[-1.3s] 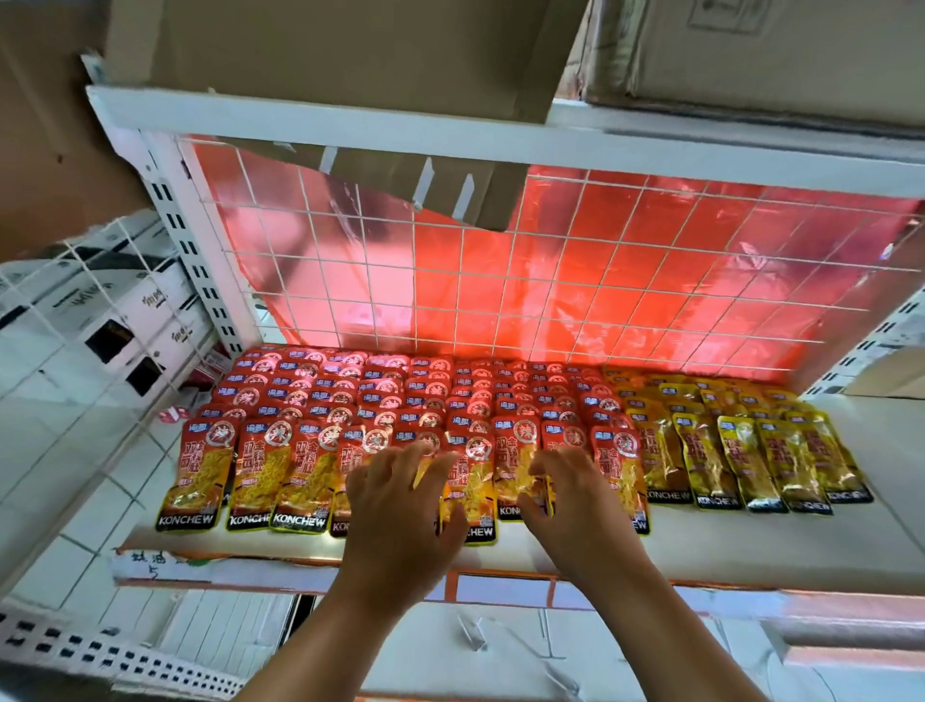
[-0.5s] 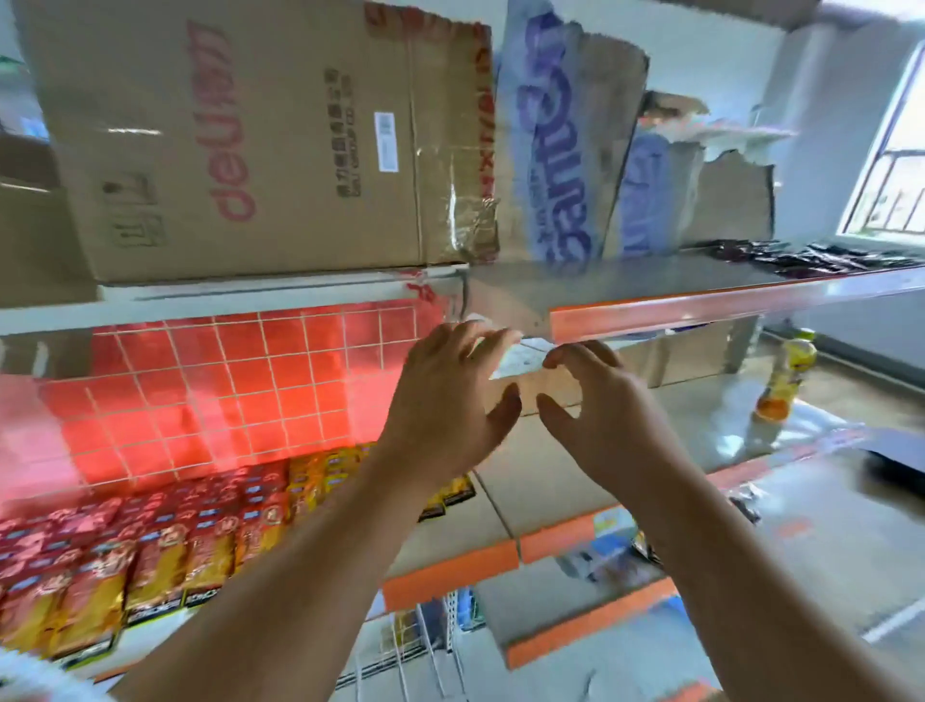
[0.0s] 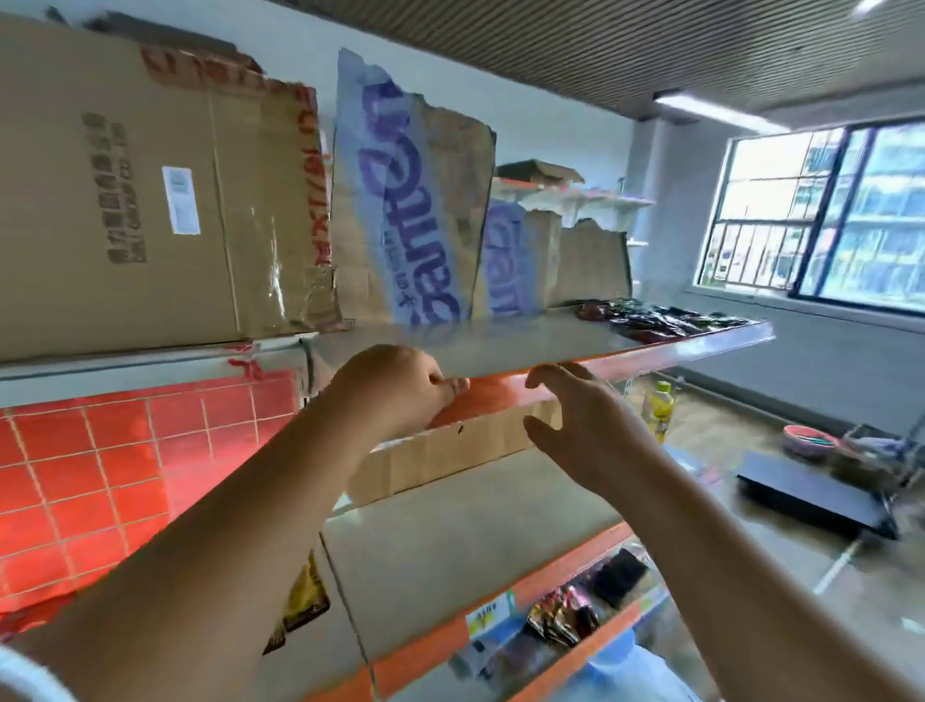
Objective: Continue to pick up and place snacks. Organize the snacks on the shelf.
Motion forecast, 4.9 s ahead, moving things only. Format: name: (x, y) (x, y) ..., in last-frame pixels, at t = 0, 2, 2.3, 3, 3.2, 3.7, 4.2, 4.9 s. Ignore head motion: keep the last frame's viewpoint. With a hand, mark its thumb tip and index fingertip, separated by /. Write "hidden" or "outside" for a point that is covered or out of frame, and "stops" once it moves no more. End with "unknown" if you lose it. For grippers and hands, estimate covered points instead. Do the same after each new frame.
red and yellow snack packet: hidden (596, 328) (588, 321) (535, 328) (536, 328) (538, 331) (552, 331) (546, 337)
red and yellow snack packet: hidden (636, 324) (636, 326) (586, 318) (584, 321) stops
left hand: (469, 380)/(438, 389) (607, 341)/(599, 324) (606, 329)/(582, 321) (557, 334)/(536, 324) (560, 336)/(535, 325) (555, 339)/(538, 327) (565, 343)/(557, 326) (557, 340)/(549, 332)
right hand: (526, 422)/(525, 386) (633, 323)/(624, 315) (614, 333)/(603, 324) (607, 330)/(592, 329) (597, 328)/(585, 321) (586, 325)/(578, 324) (582, 332)/(566, 323) (592, 337)/(572, 329)

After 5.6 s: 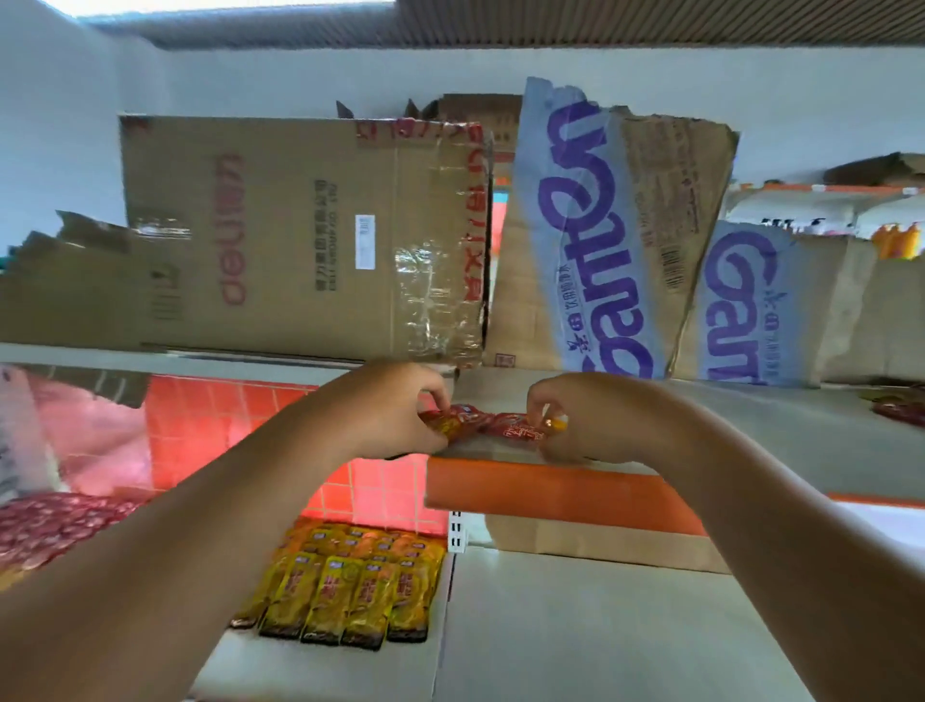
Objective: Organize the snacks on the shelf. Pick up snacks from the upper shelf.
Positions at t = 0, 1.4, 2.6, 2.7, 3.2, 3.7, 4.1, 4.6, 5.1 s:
red and yellow snack packet: (448, 421) (104, 565) (122, 580) (123, 585) (122, 588) (116, 592) hidden hidden hidden
red and yellow snack packet: (520, 427) (134, 562) (127, 593) (127, 596) (125, 596) (118, 598) (115, 602) hidden hidden
left hand: (443, 448)/(448, 421) (111, 579)/(99, 561) (98, 631)/(117, 593) (97, 632)/(118, 600) (96, 637)/(115, 606) (97, 636)/(116, 599) (130, 563)/(148, 534) (212, 475)/(247, 428) (500, 428)/(522, 429)
right hand: (534, 448)/(529, 427) (143, 585)/(170, 563) (114, 607)/(167, 584) (117, 607)/(171, 584) (115, 613)/(164, 589) (120, 608)/(159, 592) (133, 548)/(160, 528) (210, 466)/(233, 432) (567, 466)/(568, 481)

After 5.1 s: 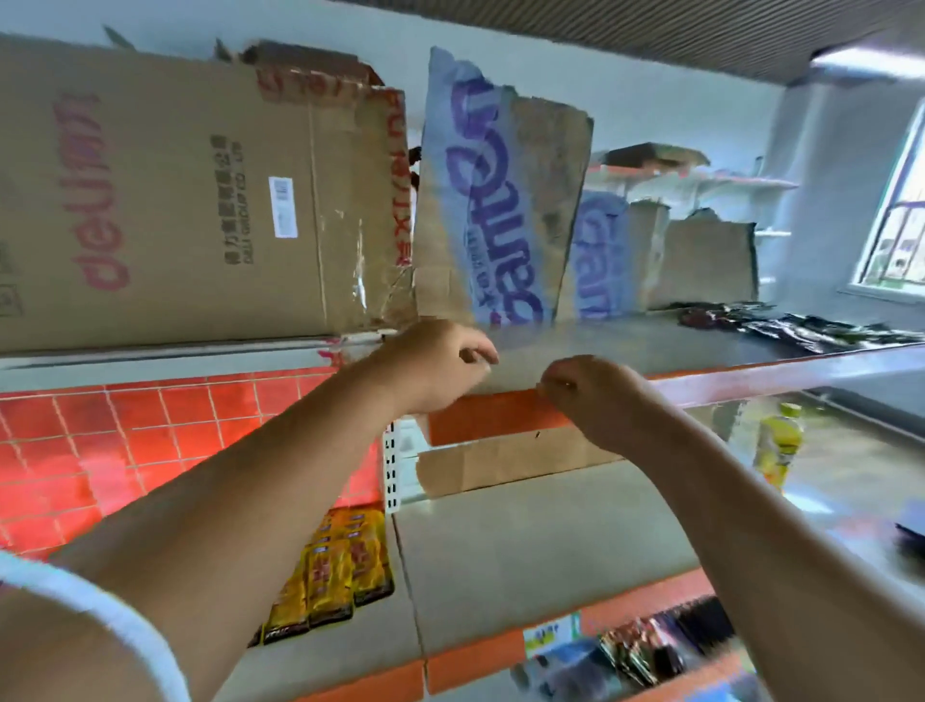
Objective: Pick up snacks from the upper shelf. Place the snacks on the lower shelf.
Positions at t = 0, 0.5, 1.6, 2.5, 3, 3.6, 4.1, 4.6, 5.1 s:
red and yellow snack packet: hidden hidden (731, 311) (642, 334) (650, 334) (637, 334) (639, 332) (617, 341) (387, 347)
red and yellow snack packet: hidden hidden hidden (709, 321) (693, 325) (707, 326) (709, 329) (676, 337) (474, 366)
red snack packet with yellow edges: hidden hidden (819, 340) (773, 353) (773, 353) (773, 353) (773, 353) hidden hidden
left hand: (484, 366)/(499, 365) (581, 367)/(580, 362) (728, 305)/(726, 303) (645, 313)/(641, 309) (678, 334)/(666, 323) (656, 338)/(641, 324) (651, 342)/(648, 326) (626, 357)/(618, 336) (387, 386)/(386, 347)
right hand: (541, 385)/(542, 397) (640, 357)/(650, 363) (770, 334)/(764, 333) (705, 306)/(690, 306) (711, 332)/(689, 320) (705, 338)/(698, 326) (701, 339)/(701, 330) (676, 334)/(669, 332) (481, 368)/(481, 367)

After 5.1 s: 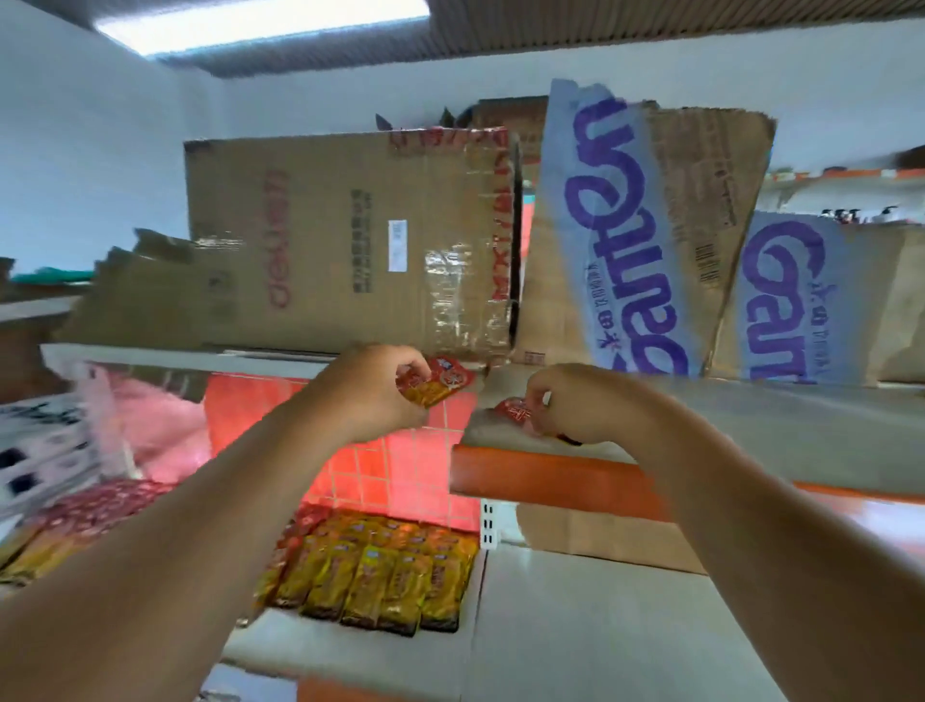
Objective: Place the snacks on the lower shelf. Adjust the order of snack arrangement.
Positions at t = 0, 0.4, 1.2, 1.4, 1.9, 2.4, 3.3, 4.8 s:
red and yellow snack packet: (432, 382) (205, 423) (157, 467) (165, 478) (179, 548) (188, 569) stops
red and yellow snack packet: (526, 417) (311, 427) (221, 450) (226, 456) (253, 520) (251, 576) (243, 587) (246, 590)
left hand: (423, 420)/(434, 381) (198, 462)/(211, 417) (168, 488)/(160, 466) (175, 496)/(165, 474) (177, 572)/(177, 545) (174, 597)/(184, 568) stops
right hand: (533, 421)/(537, 419) (312, 444)/(325, 429) (213, 469)/(230, 456) (216, 474)/(235, 462) (234, 536)/(254, 525) (223, 596)/(248, 588) (224, 592)/(241, 594) (231, 585)/(256, 583)

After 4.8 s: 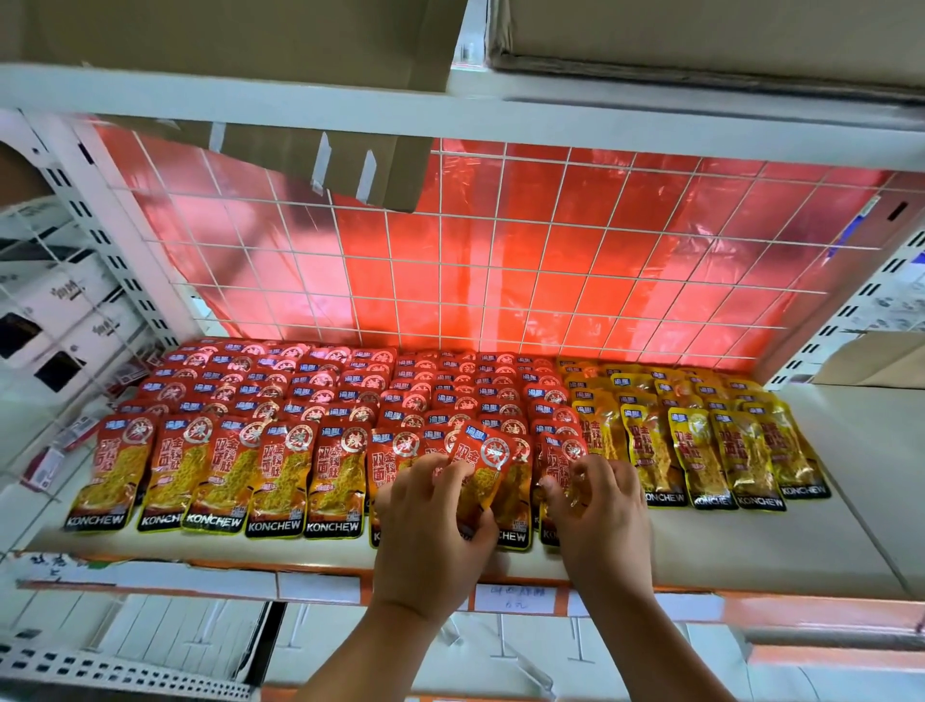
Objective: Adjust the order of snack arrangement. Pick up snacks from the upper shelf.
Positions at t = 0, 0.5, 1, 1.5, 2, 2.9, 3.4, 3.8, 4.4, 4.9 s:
red and yellow snack packet: (478, 472) (477, 470) (482, 471) (483, 474) (480, 475) (372, 464) (92, 482) (66, 478) stops
left hand: (488, 512)/(469, 472) (484, 510)/(465, 471) (485, 508)/(461, 471) (487, 509)/(463, 470) (485, 508)/(462, 470) (392, 500)/(366, 459) (148, 505)/(108, 472) (120, 510)/(80, 477) (123, 508)/(80, 479) (130, 511)/(83, 477)
right hand: (546, 481)/(574, 473) (544, 491)/(563, 468) (543, 487)/(561, 451) (543, 488)/(560, 456) (549, 486)/(567, 462) (455, 489)/(464, 467) (210, 491)/(224, 469) (203, 490)/(211, 467) (136, 407)/(143, 413) (159, 413)/(151, 412)

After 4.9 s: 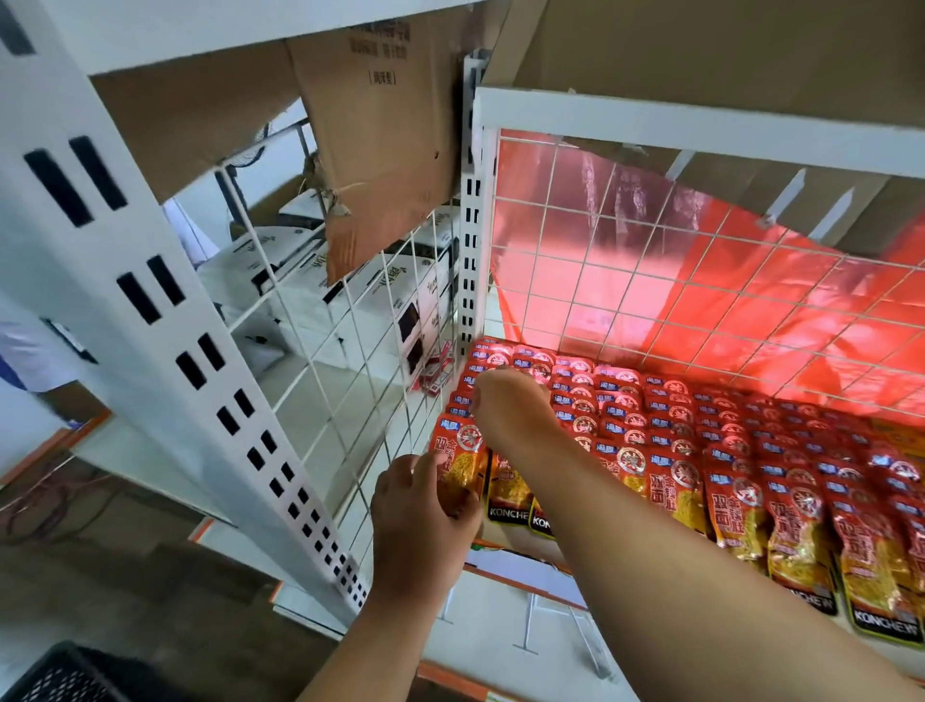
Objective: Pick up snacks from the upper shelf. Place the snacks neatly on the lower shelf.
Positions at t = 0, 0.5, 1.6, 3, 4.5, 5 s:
red and yellow snack packet: (457, 460) (457, 461) (444, 483) hidden hidden hidden
left hand: (476, 498)/(440, 457) (477, 498)/(438, 456) (572, 432)/(533, 390) unknown
right hand: (490, 408)/(482, 407) (489, 410)/(481, 399) (582, 409)/(586, 368) unknown

